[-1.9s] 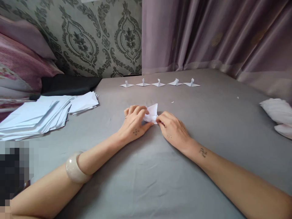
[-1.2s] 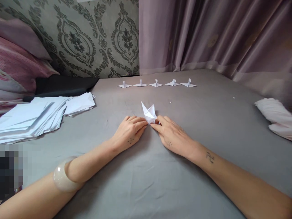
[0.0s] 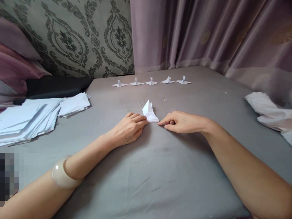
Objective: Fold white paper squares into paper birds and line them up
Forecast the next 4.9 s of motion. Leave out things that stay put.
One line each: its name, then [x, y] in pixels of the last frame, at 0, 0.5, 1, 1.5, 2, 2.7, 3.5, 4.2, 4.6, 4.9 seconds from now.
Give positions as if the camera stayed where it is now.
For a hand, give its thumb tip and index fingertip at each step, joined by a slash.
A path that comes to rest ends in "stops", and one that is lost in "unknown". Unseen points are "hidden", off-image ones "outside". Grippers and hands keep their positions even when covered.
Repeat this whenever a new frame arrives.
partly folded white paper bird: [150, 113] [150, 113] [150, 112] [146, 114] [147, 125] [147, 133] [149, 139] [139, 109] [140, 110] [142, 112]
left hand: [142, 127]/[150, 124] [141, 127]/[153, 124] [141, 128]/[154, 123] [143, 118]/[147, 114] [145, 120]/[146, 121] [144, 121]/[145, 127] [145, 126]/[149, 128] [131, 107]/[132, 108] [133, 110]/[135, 111] [135, 111]/[134, 109]

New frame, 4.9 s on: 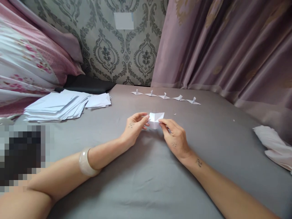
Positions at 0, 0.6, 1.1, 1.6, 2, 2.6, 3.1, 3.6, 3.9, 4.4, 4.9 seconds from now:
partly folded white paper bird: [156, 119] [156, 121] [156, 122] [156, 129] stops
left hand: [151, 116]/[149, 115] [154, 122]/[154, 120] [155, 124]/[156, 124] [158, 127]/[154, 128] [157, 125]/[153, 122] [157, 125]/[153, 123] [157, 124]/[156, 125] [156, 127]/[157, 127] [156, 127]/[157, 128] stops
right hand: [163, 124]/[157, 122] [161, 124]/[160, 119] [160, 125]/[158, 123] [158, 126]/[156, 126] [155, 128]/[156, 124] [156, 126]/[159, 125] [158, 125]/[158, 127] [159, 127]/[158, 129] stops

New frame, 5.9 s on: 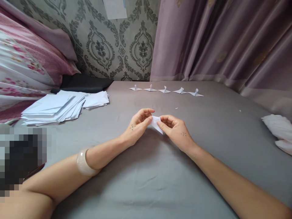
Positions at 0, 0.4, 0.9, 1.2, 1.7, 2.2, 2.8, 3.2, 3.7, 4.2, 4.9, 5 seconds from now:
partly folded white paper bird: [156, 123] [162, 123] [162, 115] [160, 116] [159, 115] [157, 124] [157, 127] stops
left hand: [154, 117]/[154, 112] [160, 122]/[157, 126] [158, 122]/[158, 121] [157, 120]/[156, 121] [158, 122]/[157, 121] [153, 120]/[155, 123] [154, 130]/[158, 132] [156, 131]/[158, 133] [156, 129]/[156, 131] [155, 134]/[157, 135] [150, 129]/[157, 129] [149, 129]/[157, 130]
right hand: [157, 122]/[157, 122] [162, 118]/[161, 117] [161, 119]/[158, 118] [160, 121]/[158, 119] [160, 120]/[160, 120] [161, 123]/[157, 126] [166, 129]/[157, 130] [165, 129]/[158, 130] [167, 129]/[158, 130] [167, 130]/[157, 129] stops

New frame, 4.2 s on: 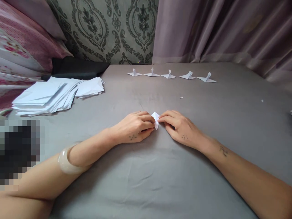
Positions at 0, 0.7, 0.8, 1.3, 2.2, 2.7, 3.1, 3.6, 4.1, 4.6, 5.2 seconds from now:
left hand: [154, 129]/[156, 130] [147, 123]/[157, 123] [147, 122]/[156, 123] [152, 120]/[155, 120] [151, 115]/[151, 118] [151, 115]/[151, 118] [151, 115]/[151, 118] [151, 116]/[150, 116] [150, 120]/[153, 122] [148, 122]/[154, 121] [143, 116]/[148, 121]
right hand: [167, 124]/[157, 123] [167, 126]/[155, 126] [167, 126]/[155, 124] [166, 122]/[157, 119] [162, 117]/[159, 120] [159, 115]/[160, 119] [159, 115]/[160, 119] [158, 115]/[161, 118] [162, 119]/[155, 118] [168, 120]/[159, 116] [170, 123]/[160, 120]

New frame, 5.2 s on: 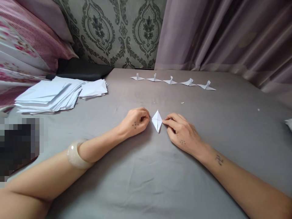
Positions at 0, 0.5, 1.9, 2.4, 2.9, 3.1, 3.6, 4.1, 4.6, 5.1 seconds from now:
left hand: [145, 119]/[150, 124] [157, 118]/[153, 119] [151, 129]/[158, 127] [155, 124]/[155, 126] [156, 122]/[153, 126] [156, 122]/[153, 127] [156, 123]/[153, 123] [153, 130]/[155, 131] [154, 131]/[154, 134] [158, 125]/[154, 125]
right hand: [171, 127]/[161, 124] [167, 121]/[162, 116] [170, 129]/[161, 127] [164, 126]/[163, 129] [162, 123]/[163, 127] [163, 123]/[163, 127] [162, 123]/[165, 127] [167, 129]/[158, 128] [172, 131]/[163, 132] [162, 126]/[164, 123]

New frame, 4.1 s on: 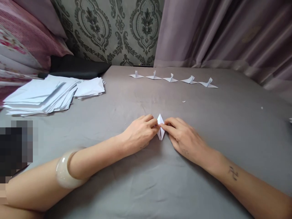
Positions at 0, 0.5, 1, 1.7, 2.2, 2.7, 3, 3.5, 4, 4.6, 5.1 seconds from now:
partly folded white paper bird: [161, 127] [160, 127] [161, 126] [165, 120] [162, 113] [161, 114] [165, 118] [168, 120] [162, 119] [161, 122] [161, 126]
left hand: [154, 131]/[156, 131] [155, 132]/[155, 135] [159, 126]/[155, 125] [163, 121]/[160, 111] [161, 117]/[161, 115] [161, 117]/[161, 116] [163, 122]/[166, 116] [165, 124]/[167, 117] [162, 121]/[162, 119] [166, 125]/[159, 123] [163, 123]/[159, 123]
right hand: [169, 130]/[159, 129] [174, 132]/[164, 133] [164, 127]/[166, 123] [168, 120]/[173, 110] [168, 119]/[170, 117] [164, 121]/[166, 118] [168, 118]/[165, 120] [170, 119]/[163, 120] [166, 119]/[163, 120] [163, 125]/[160, 123] [163, 124]/[161, 124]

